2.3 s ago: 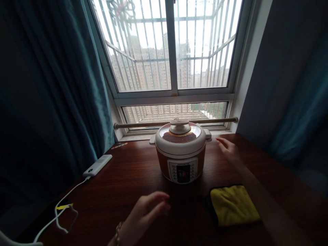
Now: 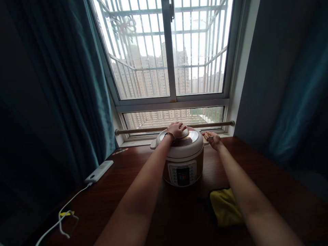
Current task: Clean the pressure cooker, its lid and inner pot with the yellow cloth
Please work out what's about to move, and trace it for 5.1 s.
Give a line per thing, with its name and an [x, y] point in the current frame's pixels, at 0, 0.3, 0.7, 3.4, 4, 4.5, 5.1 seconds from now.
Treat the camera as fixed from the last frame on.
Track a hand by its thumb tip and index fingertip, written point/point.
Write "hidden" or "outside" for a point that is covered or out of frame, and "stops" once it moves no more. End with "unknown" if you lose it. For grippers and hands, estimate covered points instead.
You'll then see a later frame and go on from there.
round pressure cooker lid: [180, 139] [180, 140] [180, 141] [125, 219] [114, 219] [119, 204] [120, 200]
right hand: [207, 132]/[206, 133] [208, 132]/[206, 133] [207, 131]/[207, 133] outside/[149, 232] [141, 230]/[146, 212] [143, 208]/[146, 200] [156, 199]/[152, 204]

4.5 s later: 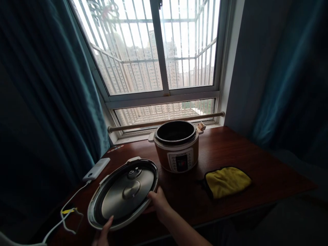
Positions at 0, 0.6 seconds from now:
left hand: [114, 216]/[114, 213] [109, 207]/[112, 206]
right hand: [148, 193]/[150, 187] [160, 183]/[156, 189]

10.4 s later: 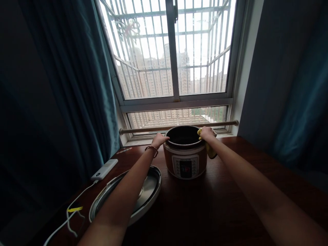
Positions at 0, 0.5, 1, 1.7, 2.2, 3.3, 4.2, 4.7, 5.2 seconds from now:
black-lined inner pot: [184, 137] [184, 134] [194, 113] [215, 227] [206, 216] [206, 213] [206, 209] stops
yellow cloth: [209, 145] [208, 142] [228, 113] [261, 232] [246, 219] [190, 149] [199, 188] [211, 244] [226, 225]
left hand: [170, 138]/[165, 140] [168, 135]/[165, 137] [163, 107]/[162, 113] [181, 228]/[176, 241] [178, 221]/[172, 233] [175, 219]/[171, 234] outside outside/[197, 236] outside
right hand: [201, 136]/[203, 133] [201, 132]/[202, 129] [227, 90]/[233, 98] [247, 210]/[250, 205] [235, 197]/[235, 194] [189, 154]/[190, 140] unknown

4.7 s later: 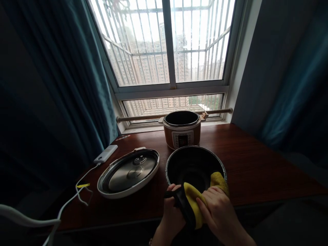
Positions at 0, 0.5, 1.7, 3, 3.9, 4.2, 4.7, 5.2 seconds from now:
yellow cloth: [199, 198] [211, 186] [210, 189] hidden [207, 159] [206, 188] [178, 185] [173, 188]
left hand: [189, 205]/[188, 195] [200, 208]/[193, 205] [200, 208]/[193, 205] [198, 206]/[189, 207] [199, 206]/[190, 207] [199, 206]/[191, 192] [171, 201]/[180, 195] [161, 201]/[170, 187]
right hand: [201, 198]/[203, 210] [208, 191]/[211, 201] [208, 194]/[210, 203] unknown

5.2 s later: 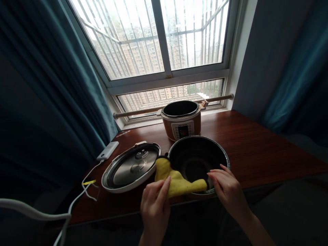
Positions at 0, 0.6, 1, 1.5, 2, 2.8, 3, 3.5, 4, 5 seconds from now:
yellow cloth: [175, 180] [188, 190] [174, 172] [180, 150] [181, 149] [181, 189] [185, 197] [181, 198] [191, 192] [206, 181]
left hand: [164, 194]/[172, 180] [213, 204]/[210, 187] [180, 176]/[183, 182] [174, 152]/[179, 142] [173, 153]/[180, 141] [194, 204]/[190, 183] [175, 193]/[176, 178] [171, 160]/[172, 154] [169, 161]/[170, 152] [168, 161]/[170, 155]
right hand: [212, 178]/[207, 177] [214, 178]/[210, 182] [213, 178]/[217, 189] [214, 178]/[217, 189] [215, 178]/[218, 189] [214, 178]/[217, 189] [209, 177]/[208, 181] [182, 188]/[184, 192] unknown

